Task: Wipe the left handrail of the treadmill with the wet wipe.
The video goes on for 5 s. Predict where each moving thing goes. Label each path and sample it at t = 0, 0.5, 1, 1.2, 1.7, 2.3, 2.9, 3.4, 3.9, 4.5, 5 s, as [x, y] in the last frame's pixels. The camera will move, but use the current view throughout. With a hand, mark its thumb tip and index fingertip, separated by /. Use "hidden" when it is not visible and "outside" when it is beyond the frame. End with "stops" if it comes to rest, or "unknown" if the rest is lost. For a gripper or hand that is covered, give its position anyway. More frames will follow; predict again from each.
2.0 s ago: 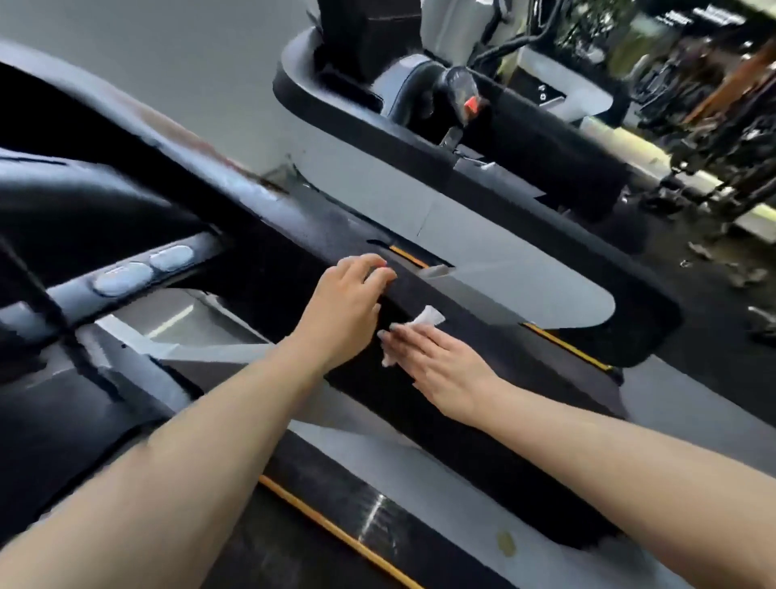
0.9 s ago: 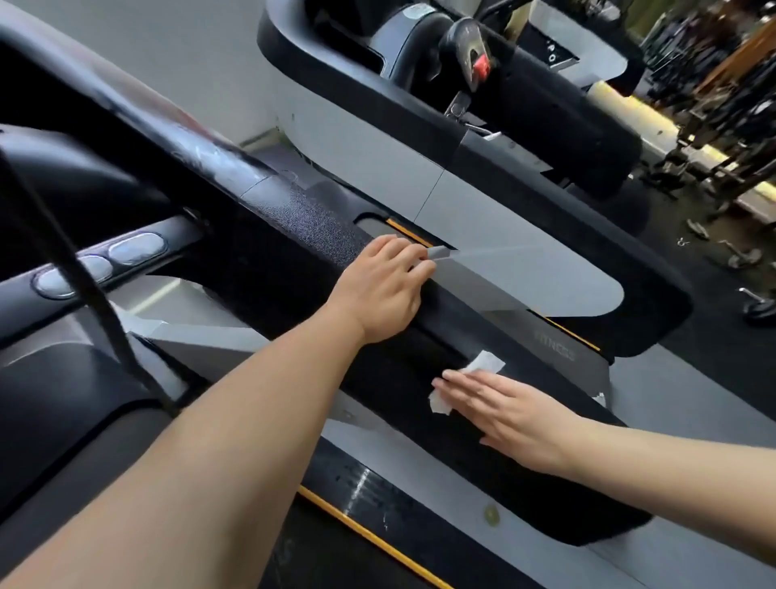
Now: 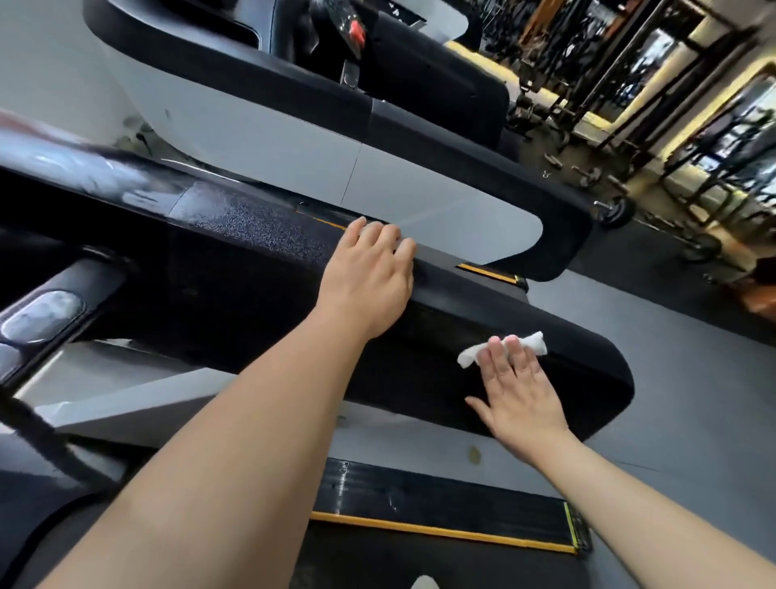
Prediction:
white wet wipe: [502, 349] [519, 341] [485, 339] [474, 329] [491, 330] [430, 321] [504, 322] [544, 334] [528, 345] [554, 400] [574, 393]
left hand: [400, 262]/[386, 264] [404, 256]/[386, 260] [398, 257]/[385, 269] [400, 259]/[385, 269] [399, 258]/[385, 266] [398, 262]/[387, 264] [398, 262]/[385, 263] [396, 261]/[385, 261] [417, 274]/[412, 257] [540, 321]/[517, 302] [541, 319]/[513, 306]
right hand: [465, 381]/[484, 331] [473, 376]/[525, 326] [451, 330]/[500, 325] [454, 314]/[513, 323] [475, 320]/[492, 309] [431, 328]/[422, 316] [497, 330]/[480, 330] [544, 342]/[535, 343] [506, 353]/[513, 348] [540, 408]/[560, 403] [568, 403]/[566, 421]

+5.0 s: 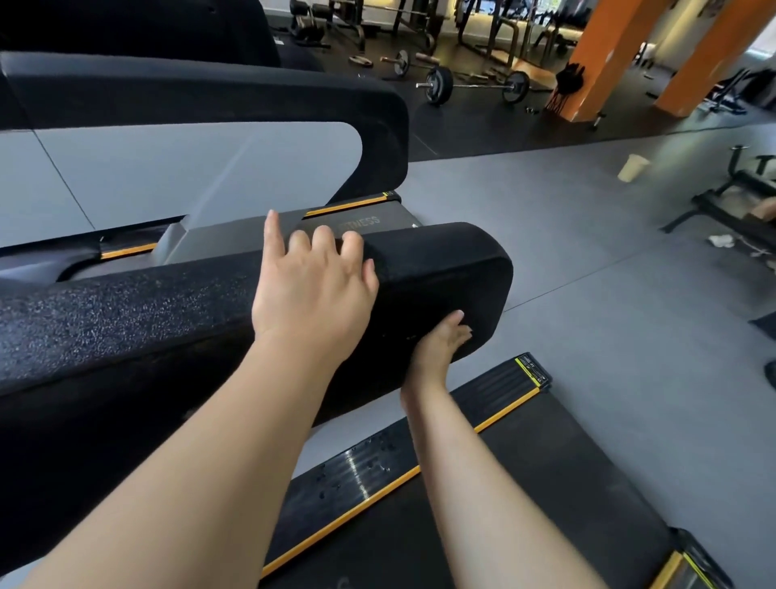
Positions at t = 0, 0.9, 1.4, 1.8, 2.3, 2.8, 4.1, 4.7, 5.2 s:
white wet wipe: [455, 302] [483, 267] hidden hidden hidden hidden [484, 293] [419, 302] [358, 313]
left hand: [366, 253]/[337, 250] [362, 257]/[326, 263] [365, 256]/[330, 267] [365, 256]/[330, 267] [367, 254]/[333, 263] [365, 255]/[332, 261] [362, 253]/[331, 259] [364, 255]/[333, 259] [303, 345]/[270, 284]
right hand: [457, 312]/[467, 325] [441, 280]/[479, 266] [480, 275]/[510, 274] [494, 285]/[517, 286] [502, 294]/[496, 308] [485, 321]/[473, 333] [441, 294]/[482, 282] [394, 361]/[391, 309] [410, 322]/[360, 326]

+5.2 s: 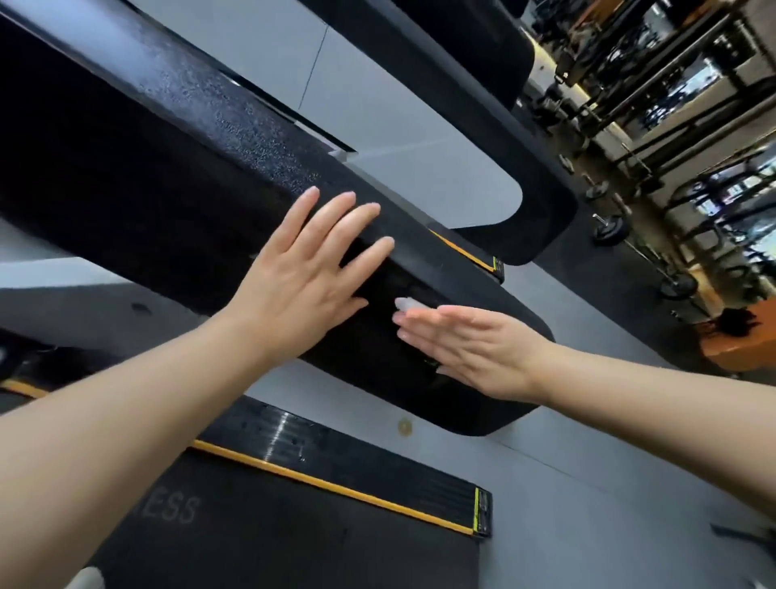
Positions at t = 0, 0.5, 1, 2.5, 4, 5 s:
white wet wipe: [410, 307] [434, 375] [419, 378] [437, 355] [396, 407] [281, 358]
left hand: [356, 290]/[378, 228] [340, 313]/[374, 222] [378, 304]/[385, 275] [365, 316]/[412, 251] [258, 362]/[290, 302] [203, 359]/[234, 286]
right hand: [439, 350]/[404, 317] [471, 400]/[429, 400] [422, 376]/[390, 366] [478, 354]/[435, 338] [442, 426]/[399, 421] [320, 385]/[273, 361]

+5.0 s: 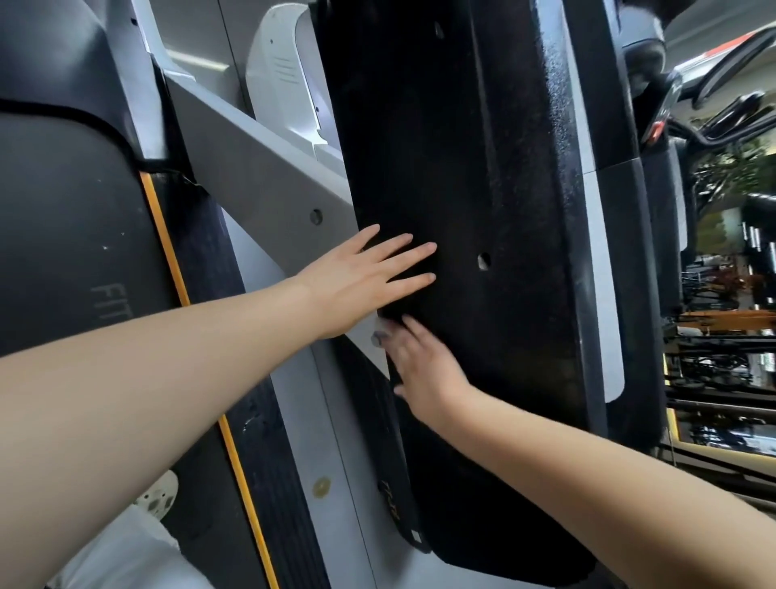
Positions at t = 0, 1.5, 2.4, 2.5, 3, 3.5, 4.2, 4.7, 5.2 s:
white wet wipe: [382, 338] [410, 350] [411, 309] [417, 309] [451, 345] [442, 365] [429, 307] [435, 300] [400, 243]
left hand: [357, 287]/[435, 263] [364, 297]/[425, 262] [394, 300]/[385, 277] [406, 305]/[408, 287] [504, 379]/[447, 331] [486, 405]/[447, 349] [476, 329]/[431, 296] [464, 330]/[433, 285] [428, 255]/[395, 224]
right hand: [390, 384]/[374, 334] [400, 410]/[394, 346] [533, 354]/[523, 303] [537, 354]/[541, 298] [529, 366]/[529, 314] [529, 372]/[526, 318] stops

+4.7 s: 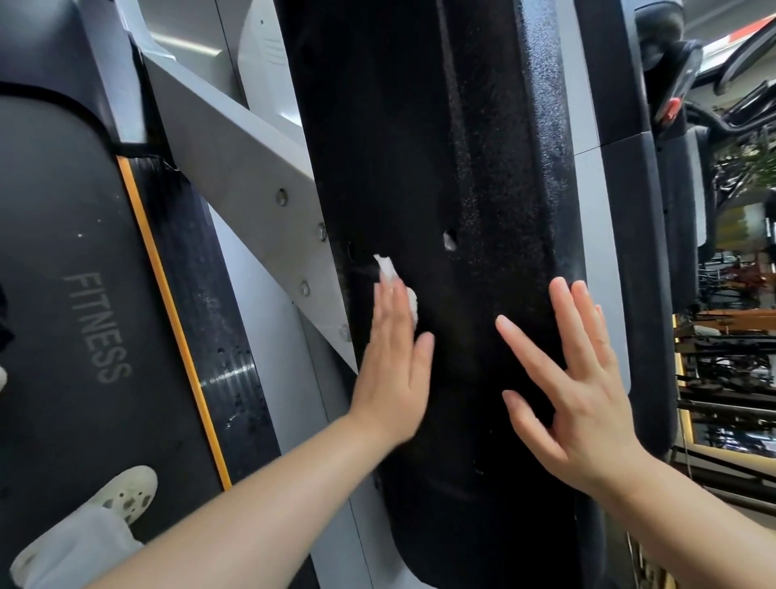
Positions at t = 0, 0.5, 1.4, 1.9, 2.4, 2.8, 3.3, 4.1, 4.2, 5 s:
white wet wipe: [395, 288] [358, 222] [381, 217] [419, 346] [412, 367] [420, 373] [418, 375] [422, 392] [416, 406] [389, 371]
left hand: [430, 324]/[395, 270] [389, 235]/[353, 200] [421, 245]/[379, 196] [428, 373]/[442, 313] [425, 361]/[430, 357] [400, 369]/[386, 346] [400, 366]/[404, 382] [311, 284]/[326, 299] [412, 363]/[427, 326] [340, 309]/[365, 300]
right hand: [505, 377]/[501, 311] [504, 375]/[504, 307] [502, 376]/[502, 309] [503, 373]/[503, 306] [437, 372]/[434, 355] [454, 382]/[464, 401] [445, 388]/[481, 371] [464, 392]/[461, 405] [450, 396]/[440, 402] [446, 401]/[435, 418]

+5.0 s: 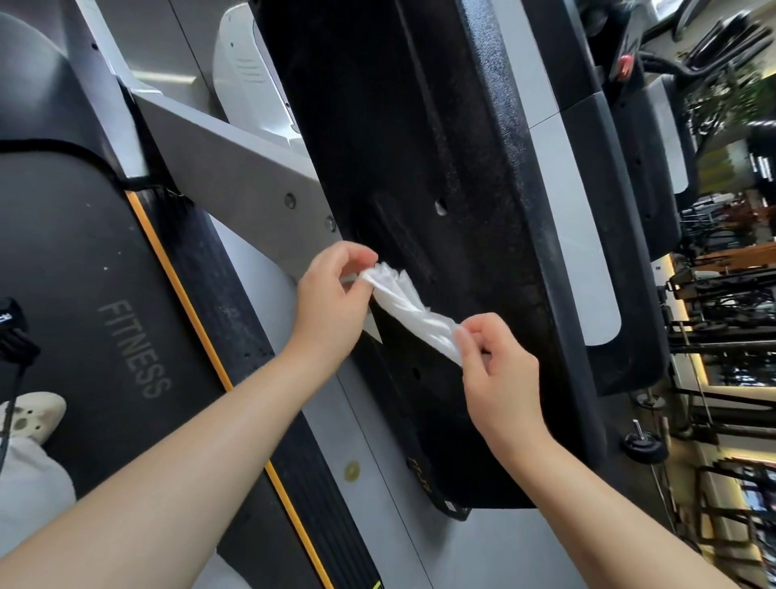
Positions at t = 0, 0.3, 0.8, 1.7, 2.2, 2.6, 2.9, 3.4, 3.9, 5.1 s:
white wet wipe: [411, 312] [411, 312] [443, 349] [427, 353] [415, 352] [415, 311] [361, 203] [427, 238] [398, 218] [395, 313]
left hand: [365, 272]/[384, 260] [371, 287]/[382, 289] [436, 330]/[429, 334] [397, 335]/[400, 303] [391, 327]/[401, 332] [405, 300]/[431, 298] [371, 216]/[353, 179] [463, 267]/[426, 219] [420, 228]/[384, 197] [417, 318]/[387, 303]
right hand: [458, 328]/[452, 341] [467, 302]/[456, 309] [481, 292]/[463, 306] [466, 336]/[448, 325] [433, 342]/[443, 343] [429, 346]/[416, 333] [495, 285]/[491, 229] [492, 288]/[478, 234] [510, 293]/[488, 224] [514, 292]/[493, 221]

